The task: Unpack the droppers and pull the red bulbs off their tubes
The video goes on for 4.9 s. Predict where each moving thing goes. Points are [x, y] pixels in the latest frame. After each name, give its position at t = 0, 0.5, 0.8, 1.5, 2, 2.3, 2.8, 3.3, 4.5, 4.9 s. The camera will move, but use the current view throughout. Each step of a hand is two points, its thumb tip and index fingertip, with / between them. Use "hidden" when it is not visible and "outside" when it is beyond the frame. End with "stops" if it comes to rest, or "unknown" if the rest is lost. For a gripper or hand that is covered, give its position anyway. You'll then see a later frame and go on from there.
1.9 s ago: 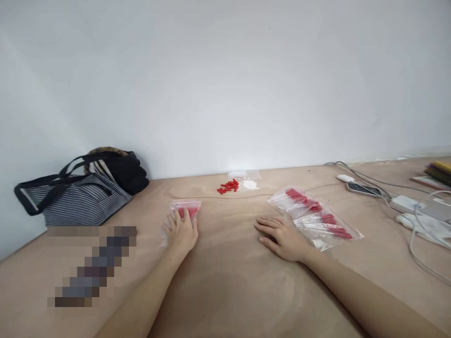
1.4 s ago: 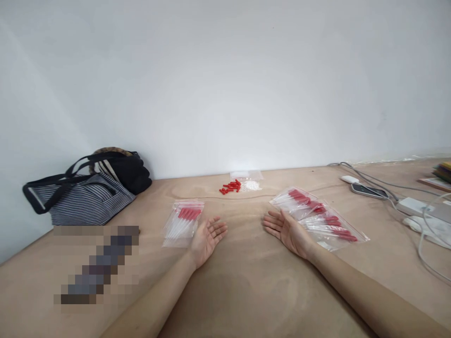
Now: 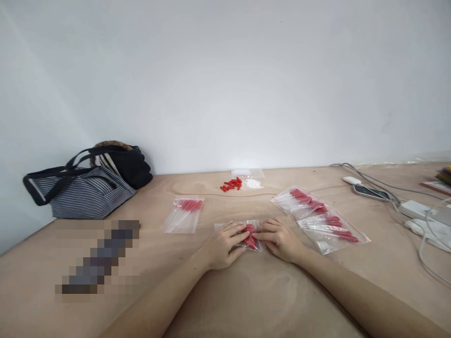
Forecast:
clear zip bag for droppers: [241, 237] [241, 230] [245, 225] [245, 219] [247, 221] [247, 221] [246, 220] [252, 222] [242, 236] [241, 237]
left hand: [242, 250]/[254, 236] [239, 234]/[236, 245] [240, 238]/[240, 233] [246, 232]/[234, 221] [246, 232]/[235, 222] [246, 238]/[237, 222] [245, 239]/[236, 218] [239, 235]/[251, 219] [232, 238]/[239, 229] [231, 238]/[239, 231]
right hand: [262, 239]/[250, 239] [252, 247]/[257, 254] [251, 245]/[248, 246] [245, 244]/[243, 240] [249, 235]/[248, 241] [250, 235]/[252, 240] [251, 232]/[252, 237] [268, 230]/[264, 234] [246, 235]/[246, 226] [246, 238]/[247, 229]

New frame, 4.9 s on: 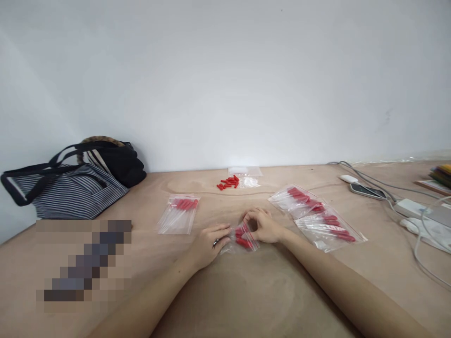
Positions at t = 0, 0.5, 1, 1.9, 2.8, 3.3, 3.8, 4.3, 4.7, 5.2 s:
clear zip bag for droppers: [238, 238] [237, 244] [230, 239] [227, 237] stops
pair of red-bulbed droppers: hidden [240, 238] [247, 230] [258, 219] [255, 211] stops
bunch of three red-bulbed droppers: hidden hidden [228, 239] [228, 239] [228, 239] [228, 239] [232, 239] [234, 239] [239, 237] [242, 237]
left hand: [228, 239]/[236, 231] [229, 240]/[235, 235] [220, 237]/[226, 231] stops
right hand: [243, 238]/[244, 229] [248, 247]/[249, 239] [255, 231]/[254, 232] [265, 208]/[264, 213] [265, 201]/[256, 194] [238, 247]/[236, 238] [238, 246]/[238, 241] [239, 246]/[239, 244] [248, 241]/[244, 245] [251, 240]/[245, 245]

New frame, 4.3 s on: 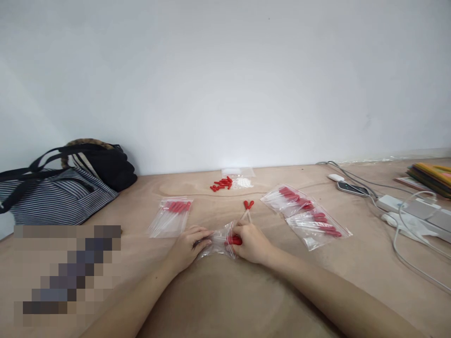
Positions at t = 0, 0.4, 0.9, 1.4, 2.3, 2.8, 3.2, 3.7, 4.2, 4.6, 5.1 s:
clear zip bag for droppers: [218, 241] [217, 242] [217, 242] [217, 242] [219, 241] [210, 244] [210, 240] [210, 238] [201, 238] [187, 205] [195, 209]
bunch of three red-bulbed droppers: [226, 240] [231, 238] [234, 238] [245, 232] [252, 219] [237, 217] [238, 212] [238, 210] [242, 211] stops
left hand: [210, 240]/[216, 235] [210, 240]/[215, 235] [210, 240]/[215, 235] [209, 241]/[215, 235] [209, 240]/[215, 234] [204, 247]/[210, 233] [204, 244]/[208, 232] [210, 246]/[217, 231] [198, 234]/[195, 227] [175, 203]/[164, 201] [163, 209]/[159, 215]
right hand: [233, 248]/[232, 245] [241, 242]/[237, 246] [244, 240]/[238, 246] [244, 238]/[244, 240] [252, 211]/[256, 213] [244, 205]/[248, 199] [236, 216]/[241, 205] [240, 216]/[238, 210] [244, 226]/[243, 217] [246, 229]/[245, 221] [246, 222]/[242, 215]

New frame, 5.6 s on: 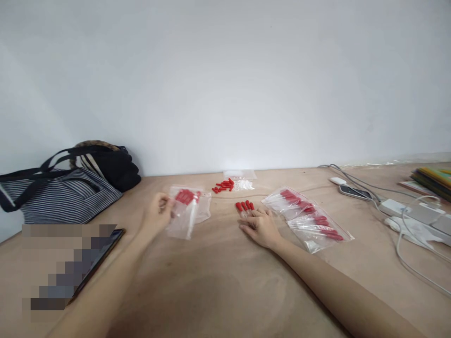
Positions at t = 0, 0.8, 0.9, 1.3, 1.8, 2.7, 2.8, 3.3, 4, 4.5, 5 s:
clear zip bag for droppers: [183, 211] [222, 252] [223, 254] [225, 249] [224, 250] [217, 269] [217, 269] [216, 271] [216, 275] stops
bunch of three red-bulbed droppers: [242, 212] [243, 212] [242, 215] [238, 220] stops
left hand: [173, 200]/[169, 203] [221, 231]/[220, 232] [223, 236]/[224, 226] [233, 266]/[236, 233] [239, 243]/[243, 232] [237, 240]/[237, 249] [233, 240]/[236, 250] [233, 242]/[236, 251] [233, 245]/[235, 254] [232, 245]/[236, 253] [238, 250]/[235, 254]
right hand: [243, 226]/[240, 223] [248, 218]/[247, 214] [249, 221]/[248, 222] [251, 244]/[245, 244] [251, 242]/[247, 241] [250, 247]/[246, 250] [251, 249]/[244, 252] [245, 255]/[245, 260] stops

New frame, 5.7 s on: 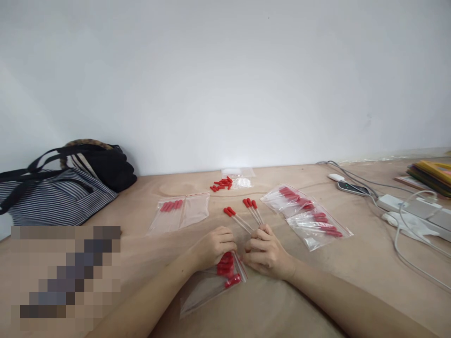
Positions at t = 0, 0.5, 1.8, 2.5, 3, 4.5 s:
clear zip bag for droppers: [215, 279] [215, 279] [219, 280] [220, 279] [220, 279] [230, 258]
left hand: [234, 247]/[234, 257] [236, 248]/[237, 255] [237, 246]/[237, 253] [238, 247]/[236, 254] [240, 249]/[238, 256] [224, 272]/[235, 246]
right hand: [243, 258]/[244, 262] [244, 256]/[243, 262] [240, 267]/[247, 267] [240, 256]/[248, 260] [241, 256]/[248, 264] [245, 263]/[241, 253]

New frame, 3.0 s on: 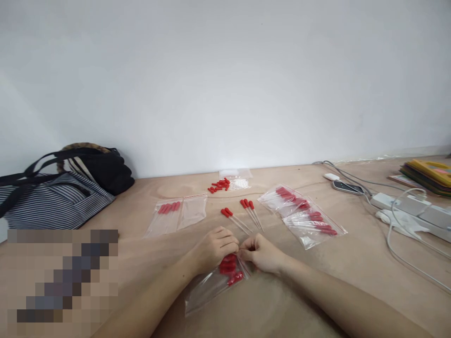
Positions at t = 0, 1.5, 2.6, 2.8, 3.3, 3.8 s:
clear zip bag for droppers: [218, 280] [228, 259] [236, 260] [236, 259] [232, 262] [232, 262]
bunch of three red-bulbed droppers: hidden [232, 254] [253, 246] [254, 244] [274, 231] [245, 219]
left hand: [237, 249]/[235, 256] [221, 272]/[233, 246] [222, 263]/[231, 243] [221, 262]/[231, 244] [219, 246]/[227, 239] [234, 219]/[235, 218]
right hand: [238, 256]/[245, 264] [242, 264]/[238, 253] [262, 255]/[257, 250] [251, 248]/[253, 241] [276, 217]/[278, 215] [244, 204]/[242, 203]

